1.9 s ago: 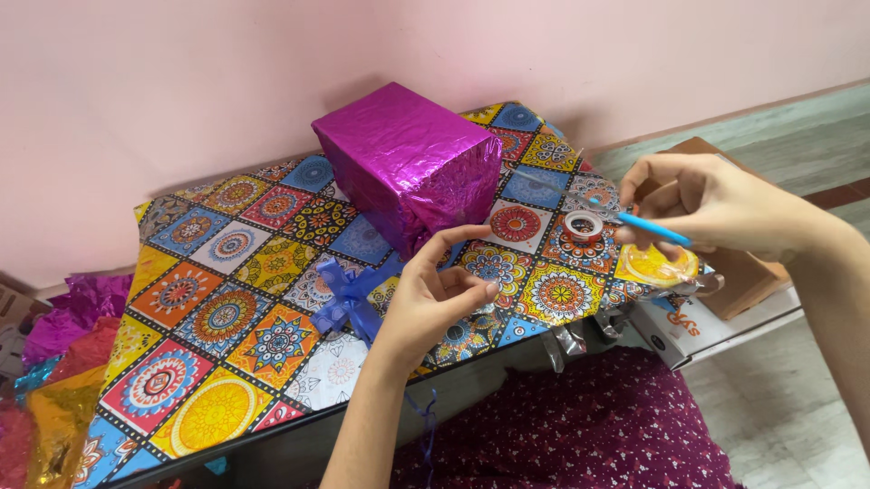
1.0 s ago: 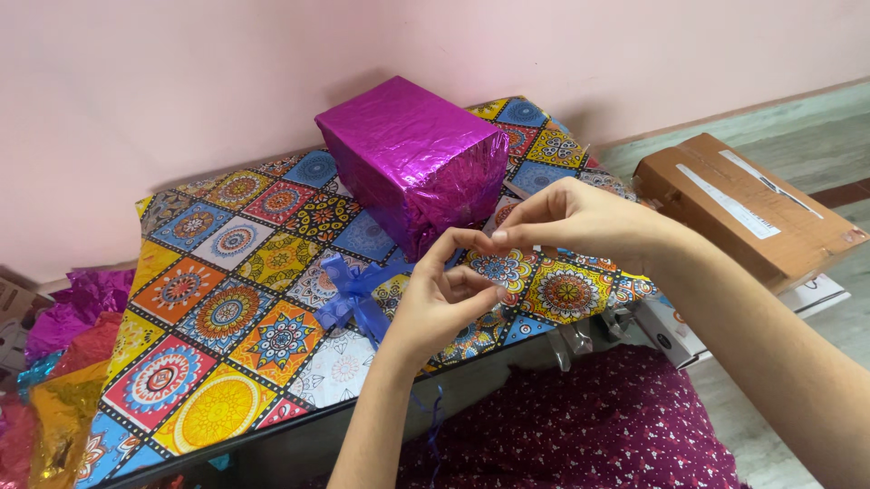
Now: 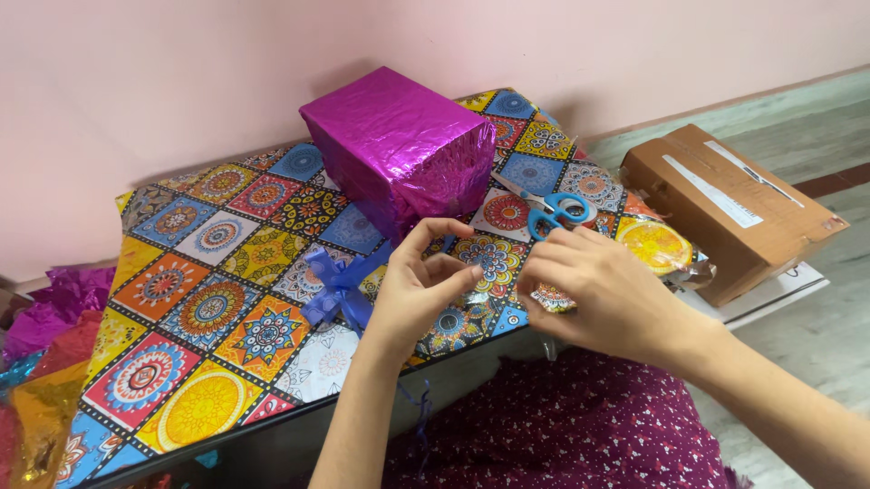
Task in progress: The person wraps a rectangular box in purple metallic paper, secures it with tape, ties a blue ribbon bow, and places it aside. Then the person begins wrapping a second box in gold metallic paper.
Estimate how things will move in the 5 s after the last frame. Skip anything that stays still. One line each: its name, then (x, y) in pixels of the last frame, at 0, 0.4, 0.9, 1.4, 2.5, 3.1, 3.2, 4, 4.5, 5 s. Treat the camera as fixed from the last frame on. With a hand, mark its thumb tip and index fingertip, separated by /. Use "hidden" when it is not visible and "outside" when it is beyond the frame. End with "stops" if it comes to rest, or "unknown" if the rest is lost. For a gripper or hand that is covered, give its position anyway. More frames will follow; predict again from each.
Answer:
piece of clear tape: (477, 291) (477, 295) (486, 275) (478, 273) (396, 240) (356, 276) (350, 275) (339, 279) hidden hidden
piece of clear tape: (526, 299) (523, 334) hidden hidden hidden hidden hidden hidden hidden hidden
left hand: (479, 274)/(466, 237) (479, 278)/(470, 240) (486, 283)/(468, 234) (485, 286)/(464, 232) (159, 307)/(197, 278) (341, 297)/(332, 287) (333, 293)/(316, 281) (333, 292)/(296, 291) stops
right hand: (527, 307)/(534, 293) (527, 354)/(527, 332) (497, 260)/(493, 271) (485, 271)/(486, 266) (406, 237)/(400, 240) (372, 266)/(361, 274) (369, 268)/(357, 273) (353, 281)/(351, 273) (347, 287)/(347, 278) (340, 295)/(339, 285)

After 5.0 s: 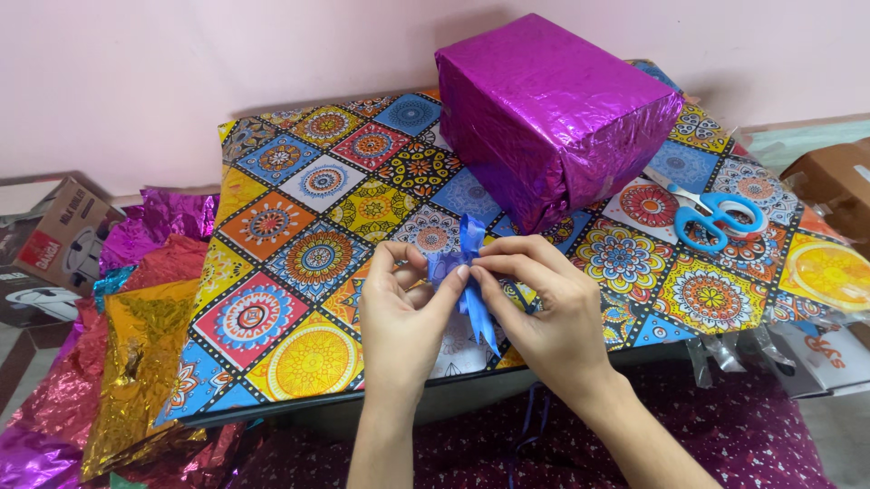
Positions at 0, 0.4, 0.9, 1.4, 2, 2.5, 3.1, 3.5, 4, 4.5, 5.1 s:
box wrapped in purple metallic paper: (555, 118) (555, 118) (555, 118) (555, 118) (555, 118) (555, 118) (555, 118) (555, 118) (555, 118) (555, 118) (510, 154)
blue ribbon bow: (465, 264) (465, 263) (464, 264) (463, 267) (467, 258) (467, 261) (468, 263) (469, 262) (501, 222) (496, 196) (475, 144)
left hand: (463, 269)/(424, 261) (462, 269)/(426, 263) (465, 270)/(427, 263) (464, 271)/(423, 267) (459, 266)/(414, 265) (463, 268)/(419, 266) (463, 271)/(422, 267) (457, 272)/(420, 257) (483, 274)/(477, 252) (471, 221)/(479, 214) (446, 155)/(448, 160)
right hand: (481, 274)/(482, 262) (484, 274)/(483, 263) (484, 276)/(482, 266) (489, 266)/(486, 259) (496, 266)/(495, 254) (490, 272)/(487, 261) (486, 266)/(489, 265) (484, 265)/(480, 258) (519, 237)/(519, 234) (532, 320)/(528, 252) (593, 110)/(568, 121)

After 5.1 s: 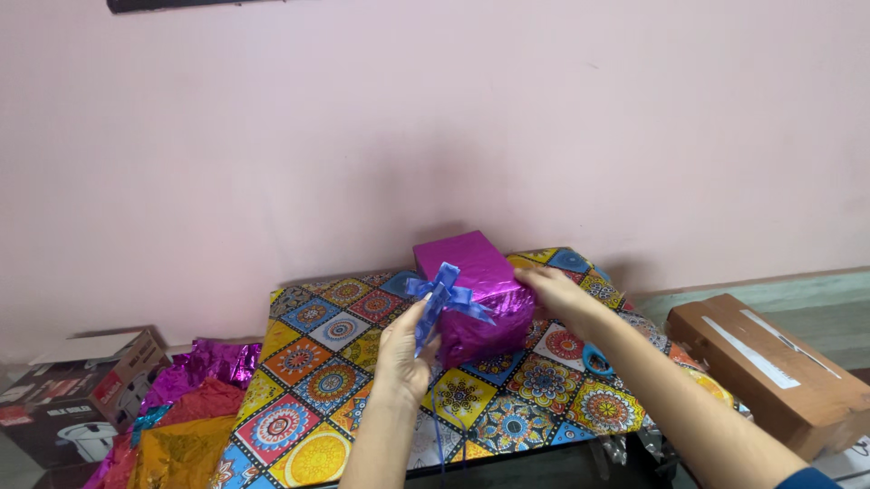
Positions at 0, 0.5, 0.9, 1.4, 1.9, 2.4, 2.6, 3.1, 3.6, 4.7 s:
box wrapped in purple metallic paper: (476, 296) (452, 327) stops
blue ribbon bow: (443, 292) (420, 310) (441, 271) (443, 254) (439, 241) (421, 244) (418, 251) (412, 263) (410, 266) (421, 271)
left hand: (426, 298)/(428, 301) (408, 316)/(412, 311) (421, 281)/(428, 274) (430, 265)/(433, 260) (416, 252)/(428, 255) (391, 242)/(413, 248) (412, 252)/(411, 262) (410, 266)/(396, 275) (411, 270)/(396, 275) (415, 268)/(409, 269)
right hand: (519, 271)/(510, 276) (481, 289)/(475, 274) (445, 321)/(432, 290) (462, 266)/(452, 261) (451, 238)/(443, 246) (433, 246)/(434, 252) (426, 256)/(435, 259) (417, 269)/(435, 259) (419, 273)/(437, 258) (445, 269)/(452, 267)

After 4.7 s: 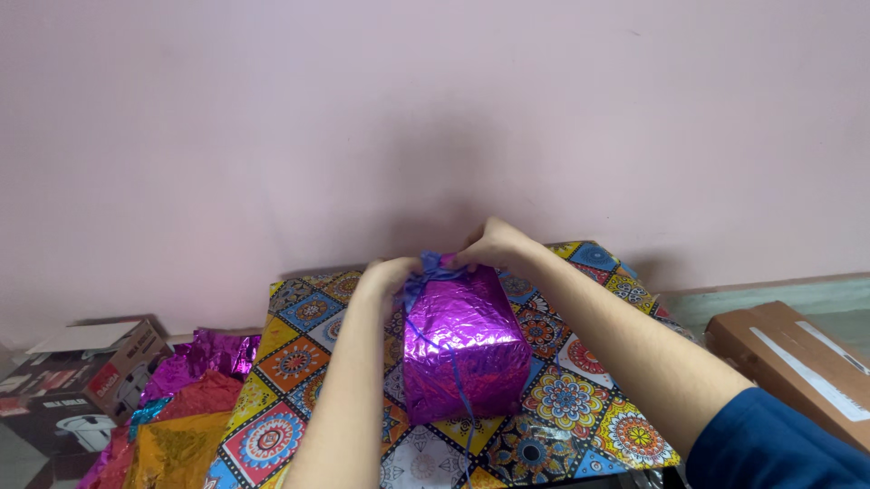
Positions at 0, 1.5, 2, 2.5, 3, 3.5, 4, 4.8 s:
blue-handled scissors: (671, 399) (671, 399) (671, 399) (671, 399) (671, 399) (671, 399) (655, 343) (701, 342)
piece of clear tape: hidden (613, 393) (590, 435) (595, 427) (608, 375) (600, 364) (590, 363) (588, 361)
left hand: (422, 264)/(416, 264) (605, 410)/(618, 390) (573, 453)/(583, 412) (577, 451)/(585, 410) (607, 370)/(605, 362) (595, 363)/(596, 354) (583, 359)/(584, 350) (585, 360)/(584, 351)
right hand: (456, 267)/(464, 265) (633, 400)/(620, 388) (609, 458)/(606, 448) (612, 444)/(611, 431) (616, 373)/(605, 373) (609, 361)/(601, 366) (661, 343)/(659, 333) (683, 366)/(689, 331)

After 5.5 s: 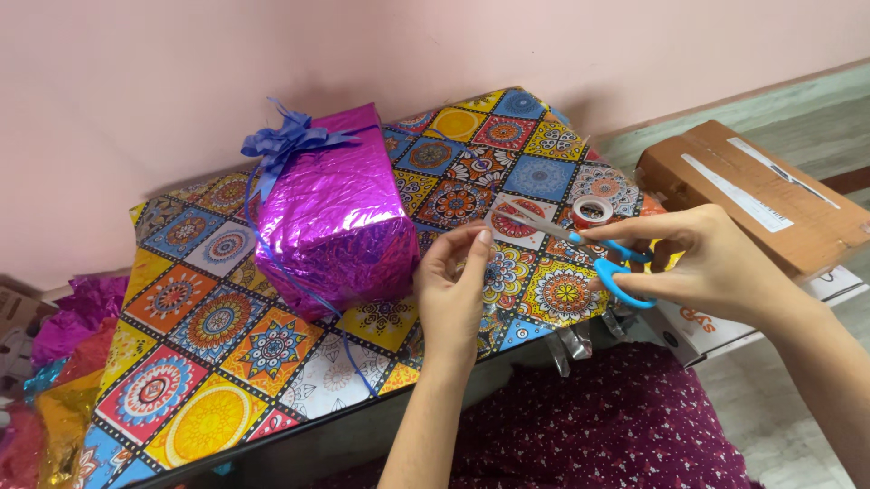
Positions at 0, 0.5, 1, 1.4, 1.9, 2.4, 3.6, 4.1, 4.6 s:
blue-handled scissors: (587, 244) (597, 259) (601, 267) (588, 266) (588, 263) (594, 260) hidden hidden hidden
piece of clear tape: (488, 234) (495, 239) (498, 238) (498, 238) (499, 237) (498, 237) (504, 203) (486, 211) (483, 166)
left hand: (485, 234)/(486, 229) (489, 240)/(491, 228) (489, 239)/(492, 225) (496, 245)/(495, 228) (499, 246)/(497, 231) (499, 247)/(493, 227) (483, 234)/(494, 213) (470, 240)/(486, 204) (411, 230)/(385, 182)
right hand: (612, 284)/(590, 236) (635, 300)/(601, 252) (627, 302)/(598, 259) (621, 300)/(586, 255) (618, 297)/(583, 252) (622, 296)/(594, 249) (534, 193)/(523, 197) (503, 212)/(495, 208) (502, 160)/(487, 165)

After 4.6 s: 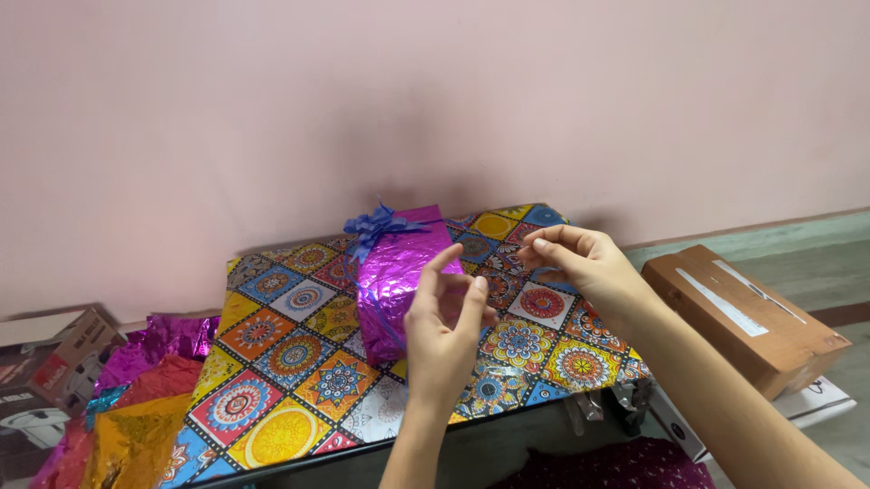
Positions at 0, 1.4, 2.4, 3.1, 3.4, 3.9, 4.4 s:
box wrapped in purple metallic paper: (405, 281) (371, 286) (348, 288) (347, 287) (345, 281) stops
blue ribbon bow: (375, 225) (353, 231) hidden hidden hidden hidden hidden
piece of clear tape: (525, 247) (417, 230) hidden hidden hidden hidden hidden
left hand: (479, 283)/(459, 250) (334, 255)/(277, 230) (402, 286)/(353, 197) (377, 281)/(384, 211) (408, 274)/(394, 225) (412, 286)/(409, 229) (412, 297)/(418, 231)
right hand: (539, 244)/(527, 247) (419, 231)/(428, 210) (405, 246)/(402, 225) (418, 276)/(429, 257) (420, 291)/(432, 273) (450, 314)/(452, 293) (456, 306)/(445, 296)

